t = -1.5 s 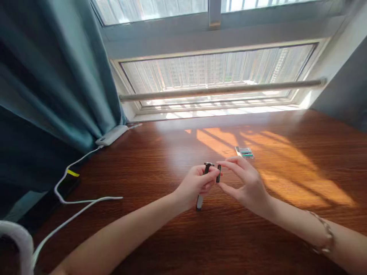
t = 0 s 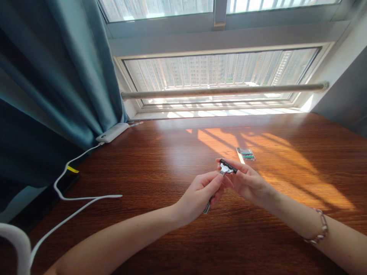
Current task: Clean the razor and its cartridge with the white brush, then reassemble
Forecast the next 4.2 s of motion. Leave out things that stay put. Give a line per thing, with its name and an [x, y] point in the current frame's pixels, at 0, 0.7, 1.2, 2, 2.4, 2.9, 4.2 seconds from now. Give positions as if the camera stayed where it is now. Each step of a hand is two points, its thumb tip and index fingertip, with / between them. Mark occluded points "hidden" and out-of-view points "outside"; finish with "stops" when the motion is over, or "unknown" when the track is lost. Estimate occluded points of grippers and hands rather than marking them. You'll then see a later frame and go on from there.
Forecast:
left hand: [223, 176]/[228, 191] [226, 178]/[222, 196] [225, 177]/[228, 192] [225, 177]/[227, 193] [225, 178]/[227, 194] [224, 179]/[227, 196] [225, 181]/[228, 192]

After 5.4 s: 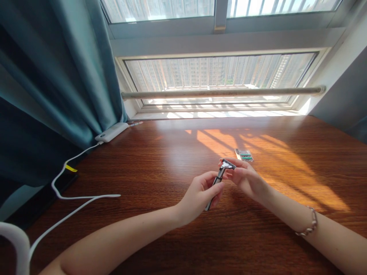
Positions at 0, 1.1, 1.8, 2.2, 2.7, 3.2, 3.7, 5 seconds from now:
silver and black razor handle: [215, 186] [208, 181] [244, 162] [263, 167] [269, 165] [247, 167] [249, 172] [252, 169]
black and green razor cartridge: [229, 163] [207, 158] [245, 145] [262, 146] [262, 144] [242, 148] stops
white long-handled brush: [240, 158] [240, 158] [252, 174] [292, 183] [296, 168] [318, 166] [317, 169] [346, 169]
clear case of green cartridges: [245, 155] [245, 155] [280, 158] [317, 162] [322, 161] stops
left hand: [226, 184]/[228, 183] [220, 170]/[213, 176] [249, 160]/[247, 161] [275, 162]/[270, 166] [278, 154]/[278, 162] [248, 152]/[249, 159] [253, 156]/[253, 162] [250, 159]/[248, 162]
right hand: [233, 170]/[224, 161] [248, 160]/[245, 144] [283, 163]/[278, 143] [327, 168]/[316, 148] [284, 176]/[280, 165] [318, 172]/[312, 165] [320, 175]/[316, 174] [250, 171]/[251, 175]

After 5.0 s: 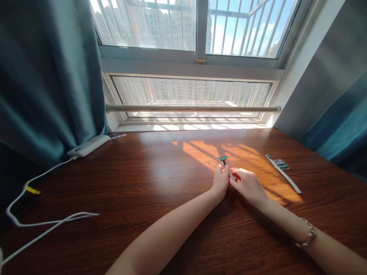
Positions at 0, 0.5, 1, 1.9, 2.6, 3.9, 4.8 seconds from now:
silver and black razor handle: [230, 174] [264, 166] [274, 168] [276, 171] stops
black and green razor cartridge: [223, 158] [254, 153] [264, 157] stops
left hand: [229, 165]/[228, 169] [250, 185]/[251, 185] [257, 196]/[258, 199] [228, 190]/[227, 194] [220, 237]/[229, 207] unknown
right hand: [230, 176]/[231, 180] [264, 168]/[266, 169] [274, 172]/[276, 173] [228, 199]/[227, 203] [203, 247]/[210, 238] [201, 241]/[199, 235] [201, 240]/[197, 234]

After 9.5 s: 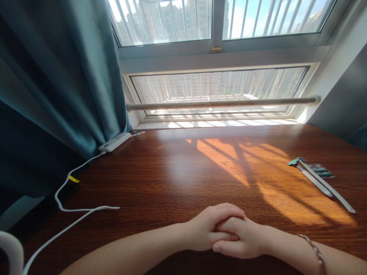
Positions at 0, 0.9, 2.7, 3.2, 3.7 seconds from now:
left hand: [240, 246]/[248, 221] [240, 246]/[248, 221] [237, 230]/[241, 211] [238, 233]/[243, 217] [230, 223]/[232, 193]

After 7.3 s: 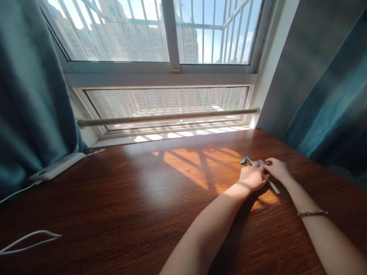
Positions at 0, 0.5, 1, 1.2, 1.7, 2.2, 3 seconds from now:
silver and black razor handle: [255, 172] [253, 173] [241, 175] [239, 177] [200, 183] [167, 193] [167, 194]
black and green razor cartridge: [244, 161] [241, 162] [229, 163] [229, 164] [199, 164] [169, 175] [165, 177]
white long-handled brush: [265, 176] [264, 179] [250, 176] [241, 177] [200, 183] [165, 196] [174, 201]
clear case of green cartridges: [264, 163] [262, 164] [258, 165] [257, 165] [243, 169] [199, 175] [196, 176]
left hand: [271, 176]/[264, 169] [269, 179]/[262, 174] [258, 175]/[251, 171] [254, 175]/[248, 171] [211, 182]/[211, 178] [176, 189]/[179, 189] [174, 185]/[180, 177]
right hand: [263, 164]/[265, 162] [259, 166]/[262, 161] [254, 168]/[257, 162] [251, 168]/[254, 162] [236, 169]/[240, 164] [198, 175]/[202, 169] [173, 201]/[173, 210]

